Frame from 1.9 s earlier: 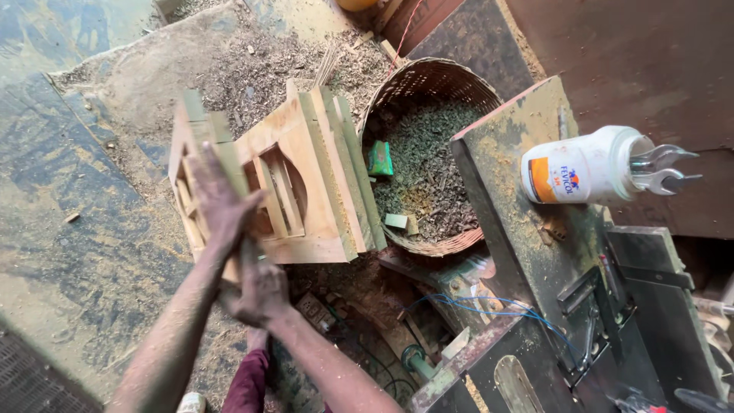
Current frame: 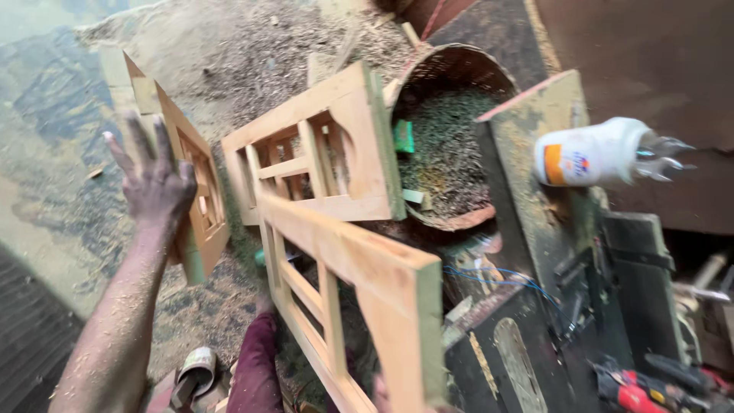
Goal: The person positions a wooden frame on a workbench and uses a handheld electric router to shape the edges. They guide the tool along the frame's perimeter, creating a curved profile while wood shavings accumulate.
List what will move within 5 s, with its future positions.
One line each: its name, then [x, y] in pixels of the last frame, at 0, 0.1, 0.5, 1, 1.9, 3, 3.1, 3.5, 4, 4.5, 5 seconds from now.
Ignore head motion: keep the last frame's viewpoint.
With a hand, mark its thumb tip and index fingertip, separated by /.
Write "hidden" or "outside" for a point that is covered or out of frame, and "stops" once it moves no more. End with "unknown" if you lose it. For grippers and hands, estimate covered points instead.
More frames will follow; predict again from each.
wooden frame with arched opening: [333, 298] hidden hidden hidden outside outside outside [586, 325] [541, 258] [566, 258] [562, 244]
wooden frame with crossbars: [143, 149] [191, 152] [239, 169] [284, 177] stops
wooden frame with crossbars: [197, 195] [235, 225] [279, 150] [321, 154] stops
left hand: [182, 161]/[150, 119] [226, 164]/[204, 128] [295, 145]/[279, 116] [260, 261]/[238, 265] outside outside outside [691, 303]/[682, 285] [599, 198]/[604, 165] [593, 194]/[589, 137] [597, 177]/[608, 100]

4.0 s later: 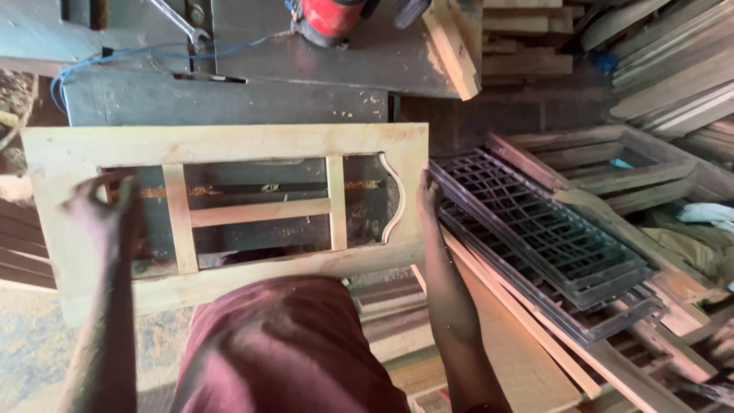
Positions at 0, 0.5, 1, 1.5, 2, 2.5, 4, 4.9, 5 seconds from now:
wooden frame with arched opening: [235, 213] [259, 182] [250, 169] [236, 182] [242, 171] [237, 179] [227, 196] stops
red and black electric router: [333, 14] [333, 14] [333, 14] [333, 14] [333, 14] [333, 14] [292, 45] [240, 143] [270, 134]
blue power cord: [143, 52] [143, 52] [143, 52] [143, 52] [143, 52] [143, 52] [211, 95] [236, 246] [275, 242]
left hand: [136, 201]/[95, 199] [137, 200]/[72, 196] [127, 182]/[38, 168] [119, 195]/[36, 179] [121, 191]/[28, 166] [122, 195]/[24, 180] [121, 88]/[117, 60] [166, 312]/[164, 305] [196, 312]/[194, 305]
right hand: [423, 166]/[423, 172] [404, 192]/[427, 179] [406, 185]/[428, 173] [407, 188]/[432, 175] [405, 189]/[431, 176] [405, 188]/[432, 175] [309, 5]/outside [192, 76]/[184, 55] [190, 79]/[186, 58]

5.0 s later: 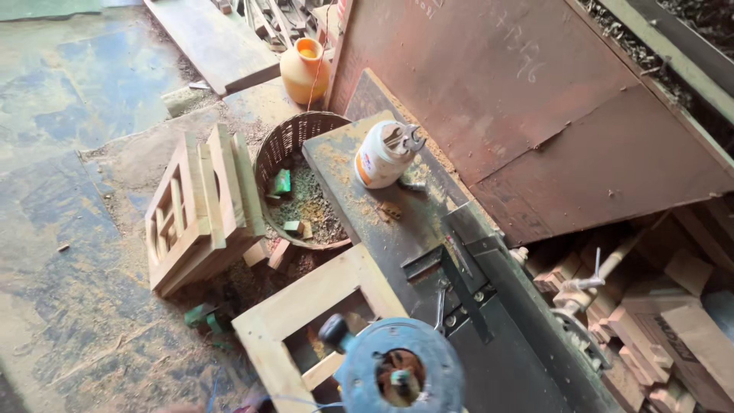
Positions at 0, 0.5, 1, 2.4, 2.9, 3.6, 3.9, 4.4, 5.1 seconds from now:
red and black electric router: [398, 373] outside outside outside outside outside outside outside outside
blue power cord: [270, 399] [265, 379] outside outside outside outside outside outside outside
left hand: [191, 398]/[198, 387] [320, 358]/[332, 367] outside outside outside outside outside outside outside
right hand: [462, 362]/[478, 356] outside outside outside outside outside outside outside outside

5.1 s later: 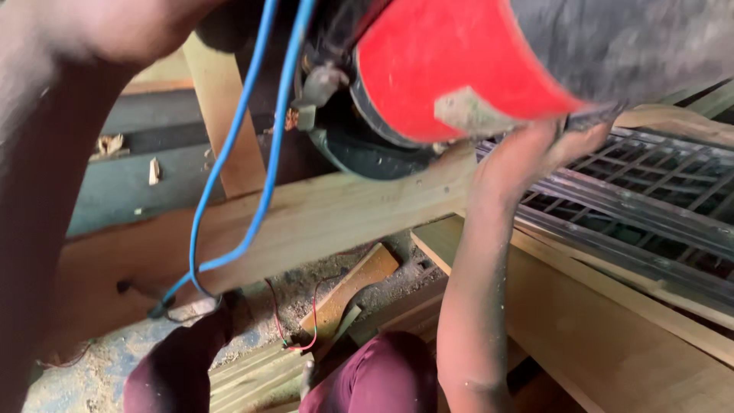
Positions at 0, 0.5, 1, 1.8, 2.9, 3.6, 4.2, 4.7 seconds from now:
red and black electric router: [459, 63] [445, 78] [503, 29] [490, 42] [468, 55] [476, 55] [460, 56] [457, 35]
blue power cord: [235, 184] [204, 199] [303, 153] [264, 187] [228, 171] [222, 183] [227, 176] [219, 183]
right hand: [562, 97]/[610, 95] [539, 89]/[582, 77] [590, 45]/[632, 22] [549, 95]/[587, 76] [518, 125]/[538, 113] [524, 133]/[539, 128] [517, 129]/[543, 124] [520, 118]/[528, 117]

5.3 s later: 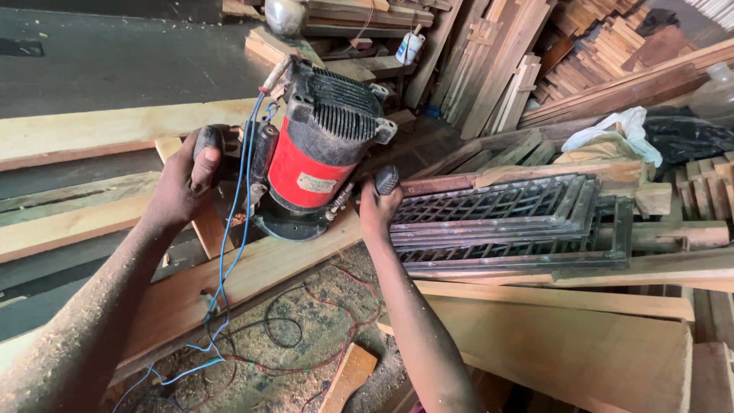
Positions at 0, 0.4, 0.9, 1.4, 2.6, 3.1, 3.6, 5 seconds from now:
red and black electric router: [315, 151] [314, 146] [312, 146] [307, 137] [304, 129] [297, 124] [302, 127] [307, 126]
left hand: [216, 148]/[219, 131] [217, 136]/[218, 129] [218, 133]/[224, 132] [213, 123]/[216, 133] [206, 133]/[202, 112] [200, 134]/[185, 109] [203, 135]/[187, 115] [206, 142]/[192, 112]
right hand: [367, 179]/[372, 179] [368, 176]/[375, 176] [366, 175]/[370, 178] [363, 166]/[371, 168] [357, 156]/[368, 160] [350, 152]/[363, 152] [354, 155]/[369, 154] [359, 157]/[373, 155]

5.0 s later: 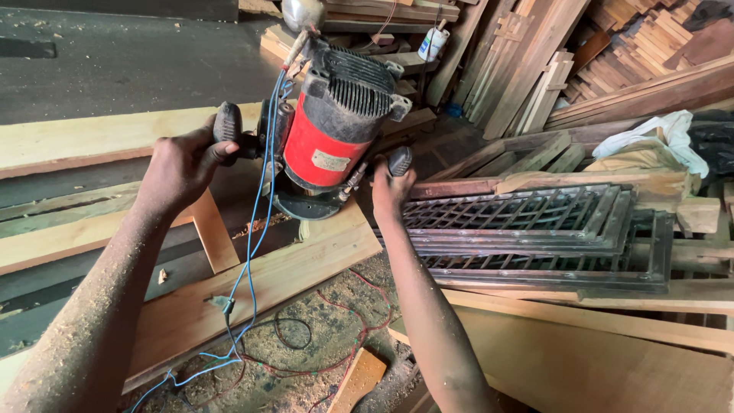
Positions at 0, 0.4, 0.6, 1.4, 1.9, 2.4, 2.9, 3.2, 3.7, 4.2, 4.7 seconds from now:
red and black electric router: [330, 132] [326, 127] [325, 121] [323, 121] [329, 132] [325, 124] [319, 118] [317, 117] [316, 112] [310, 101] [315, 108]
left hand: [234, 147]/[221, 117] [231, 142]/[215, 114] [227, 137]/[212, 113] [223, 135]/[207, 120] [225, 149]/[211, 124] [223, 145]/[211, 125] [219, 140]/[206, 116] [217, 141]/[200, 113] [214, 136]/[196, 110] [205, 128]/[192, 134] [213, 134]/[198, 123]
right hand: [380, 162]/[394, 161] [377, 154]/[389, 158] [374, 151]/[386, 151] [373, 148]/[392, 143] [381, 161]/[393, 157] [378, 149]/[387, 147] [373, 141]/[382, 142] [371, 140]/[383, 139] [370, 138]/[383, 134] [365, 138]/[376, 132] [371, 141]/[381, 138]

